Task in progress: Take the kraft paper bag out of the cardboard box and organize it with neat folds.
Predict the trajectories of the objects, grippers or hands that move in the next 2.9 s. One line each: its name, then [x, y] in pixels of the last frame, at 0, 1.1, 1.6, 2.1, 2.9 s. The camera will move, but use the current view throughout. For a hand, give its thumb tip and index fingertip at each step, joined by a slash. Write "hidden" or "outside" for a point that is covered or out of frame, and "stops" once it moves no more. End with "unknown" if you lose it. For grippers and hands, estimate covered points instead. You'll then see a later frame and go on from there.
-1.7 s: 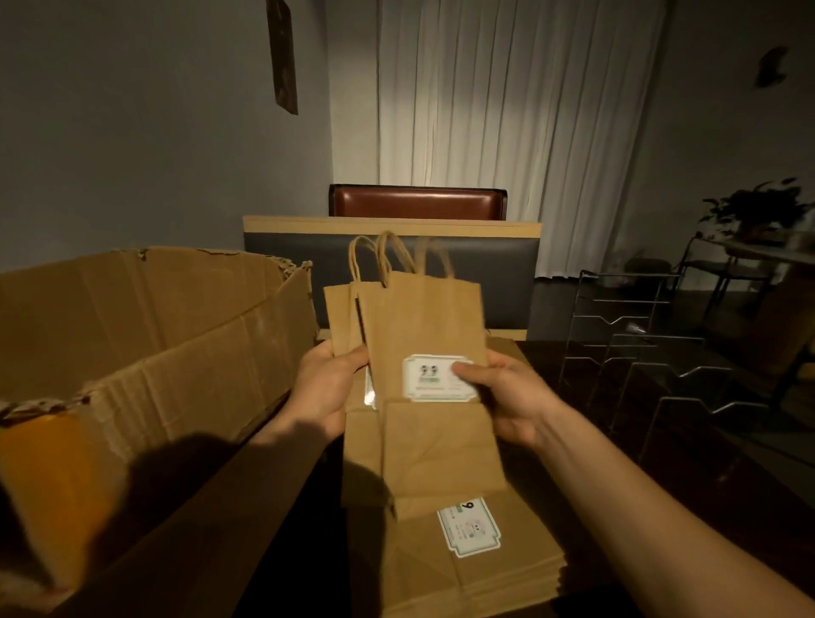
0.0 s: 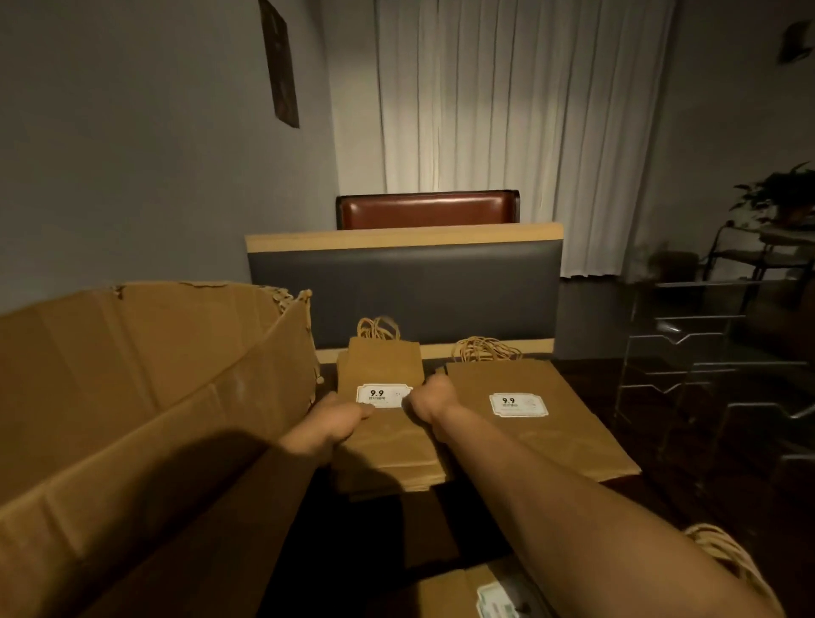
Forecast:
stack of small kraft paper bags: [385, 410] hidden [379, 394] [382, 385] [389, 411]

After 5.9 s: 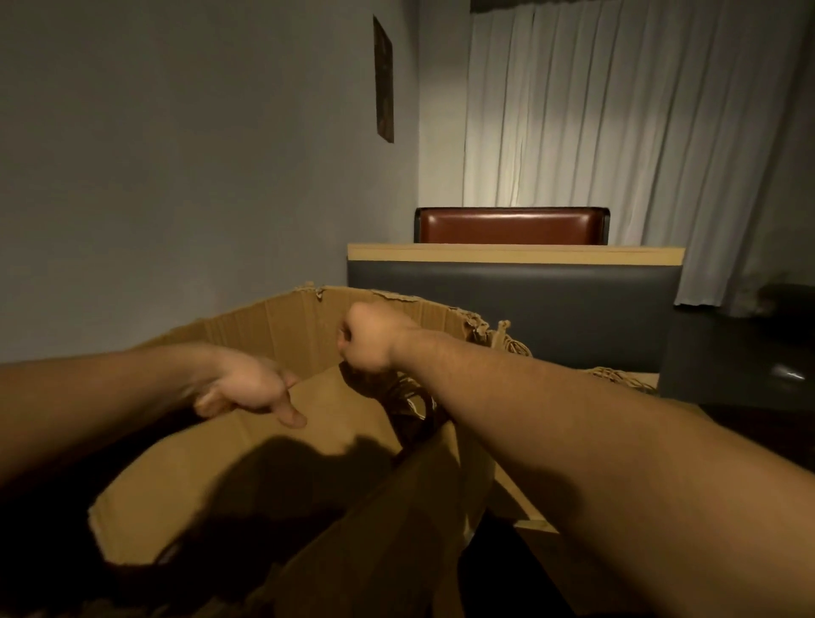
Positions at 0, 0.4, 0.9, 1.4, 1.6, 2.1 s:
bunch of kraft paper bags: [261, 465] [243, 231] [609, 343] [708, 511] [696, 518] [714, 498]
left hand: [298, 429]/[307, 423] [196, 168]/[197, 164] [498, 284]/[508, 275] [602, 446]/[572, 422] [571, 424]/[575, 425] [585, 450]/[579, 434]
right hand: [345, 341]/[345, 356] [338, 241]/[375, 233] [714, 307]/[687, 310] outside [799, 481]/[771, 477] outside/[809, 455]

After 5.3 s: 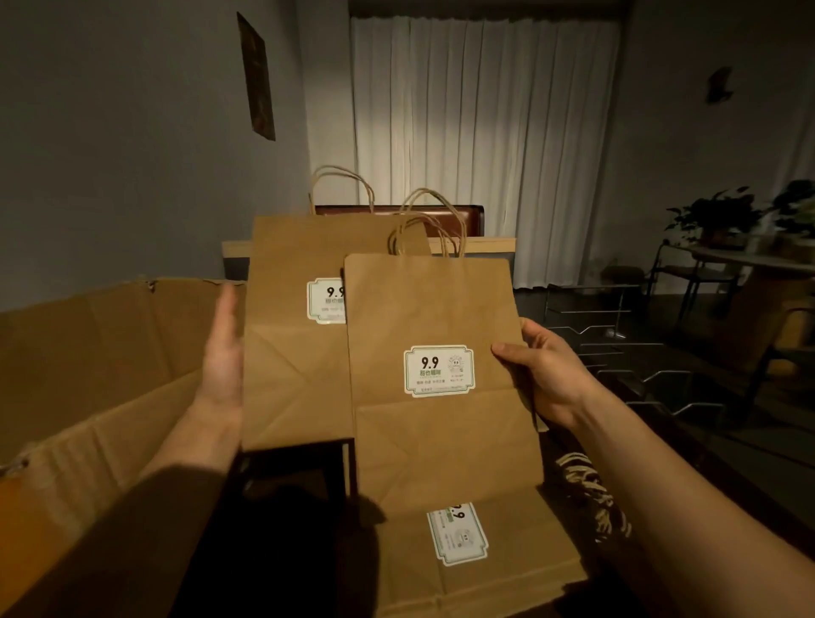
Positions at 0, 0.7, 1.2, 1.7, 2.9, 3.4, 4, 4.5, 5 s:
stack of wide kraft paper bags: hidden [477, 427] [477, 427] [477, 427] [469, 329] [462, 347] [464, 397] [446, 399] [446, 399]
stack of labelled kraft paper bags: [465, 542] [465, 542] [465, 542] [465, 542] [465, 542] [465, 542] [465, 542] [443, 522] [451, 527]
bunch of kraft paper bags: [407, 357] [423, 333] [413, 391] [450, 306] hidden hidden hidden hidden hidden
left hand: [239, 281]/[296, 288] [376, 332]/[358, 306] [382, 417]/[360, 375] [436, 309]/[410, 293] [444, 352]/[428, 326] [448, 346]/[429, 329] [464, 383]/[462, 370] [505, 558]/[445, 527] [476, 566]/[461, 551]
right hand: [492, 351]/[485, 327] [489, 322]/[490, 298] [459, 393]/[460, 360] [496, 288]/[494, 271] [510, 316]/[518, 314] [512, 327]/[520, 315] [491, 352]/[500, 339] [554, 535]/[547, 512] [484, 595]/[528, 527]

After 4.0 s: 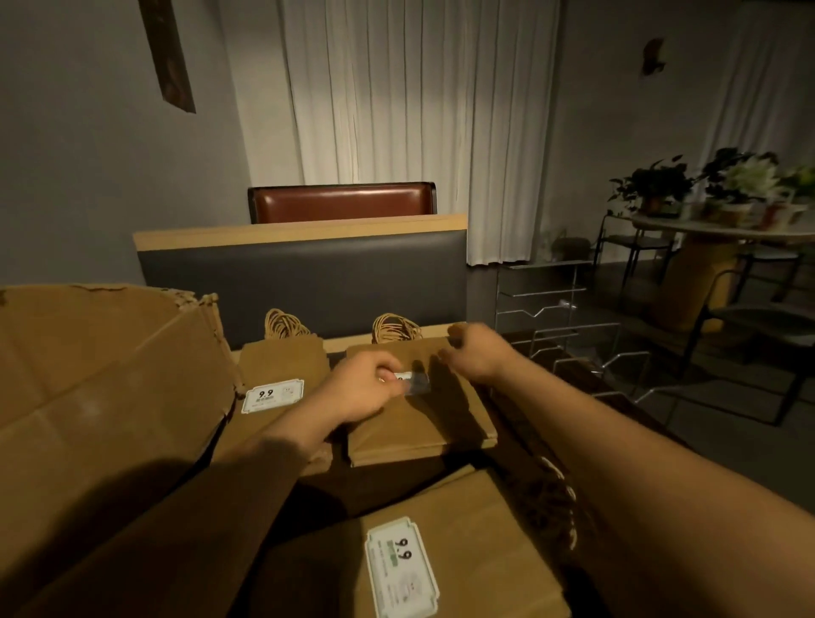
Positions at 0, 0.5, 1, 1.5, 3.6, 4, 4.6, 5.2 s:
stack of labelled kraft paper bags: [414, 561] [399, 543] [408, 557] [383, 410] hidden hidden hidden [385, 570]
left hand: [410, 387]/[407, 371] [460, 608]/[392, 565] outside/[409, 603] [353, 482]/[324, 456] unknown
right hand: [439, 348]/[449, 331] [514, 588]/[506, 552] outside/[484, 566] [425, 521]/[438, 466] unknown

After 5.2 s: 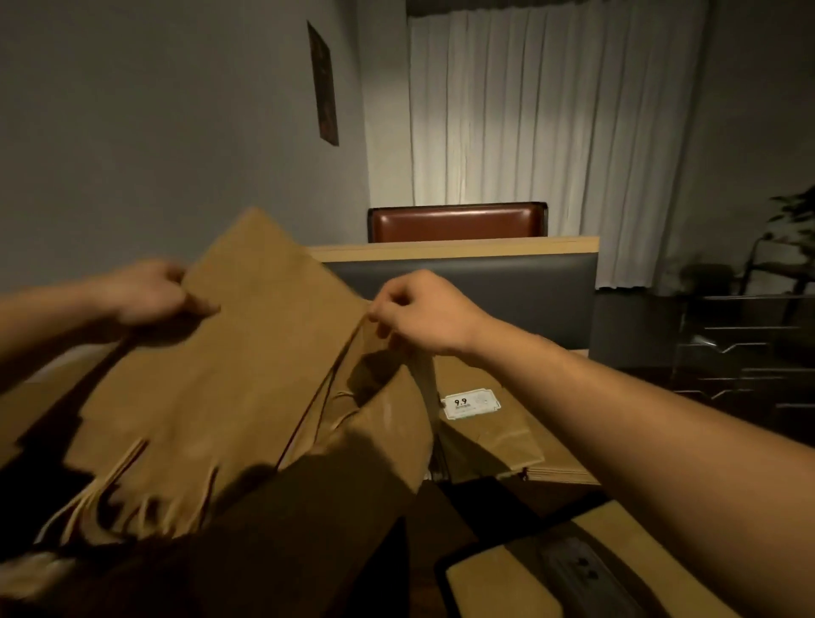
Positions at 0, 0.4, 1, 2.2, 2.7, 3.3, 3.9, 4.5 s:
bunch of kraft paper bags: [229, 376] [274, 44] [594, 272] [595, 410] [598, 392] [605, 372] [601, 356] [537, 421]
left hand: [218, 307]/[195, 314] outside [533, 335]/[517, 325] [490, 391]/[488, 380] [469, 364]/[476, 354] [449, 338]/[471, 337] [522, 343]/[509, 316] [508, 458]/[476, 412]
right hand: [372, 305]/[372, 325] [378, 105]/[395, 107] [685, 298]/[679, 269] [740, 371]/[722, 358] [759, 358]/[736, 352] [755, 346]/[731, 327] [665, 391]/[669, 332] [590, 424]/[592, 381]

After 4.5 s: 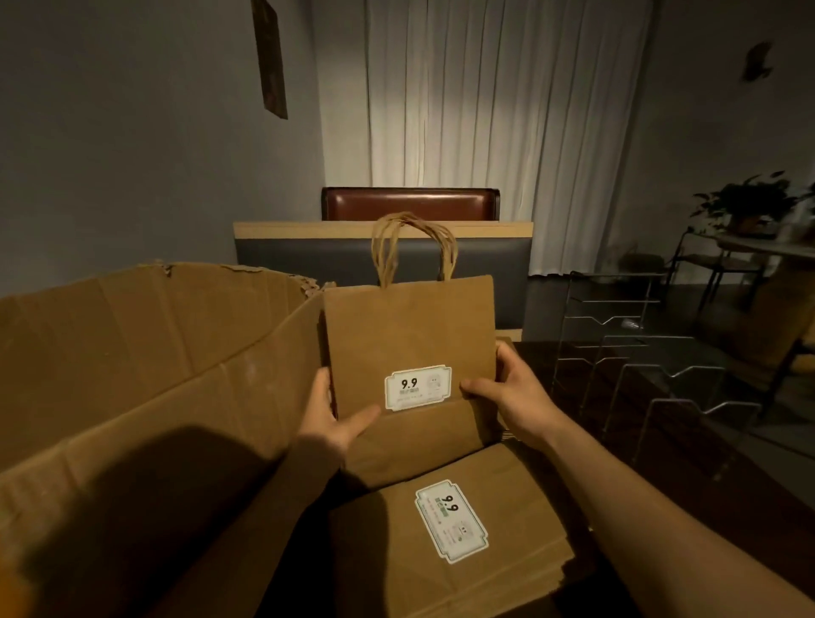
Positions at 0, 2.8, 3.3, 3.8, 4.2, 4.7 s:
bunch of kraft paper bags: hidden hidden hidden [123, 400] [91, 279] [154, 253]

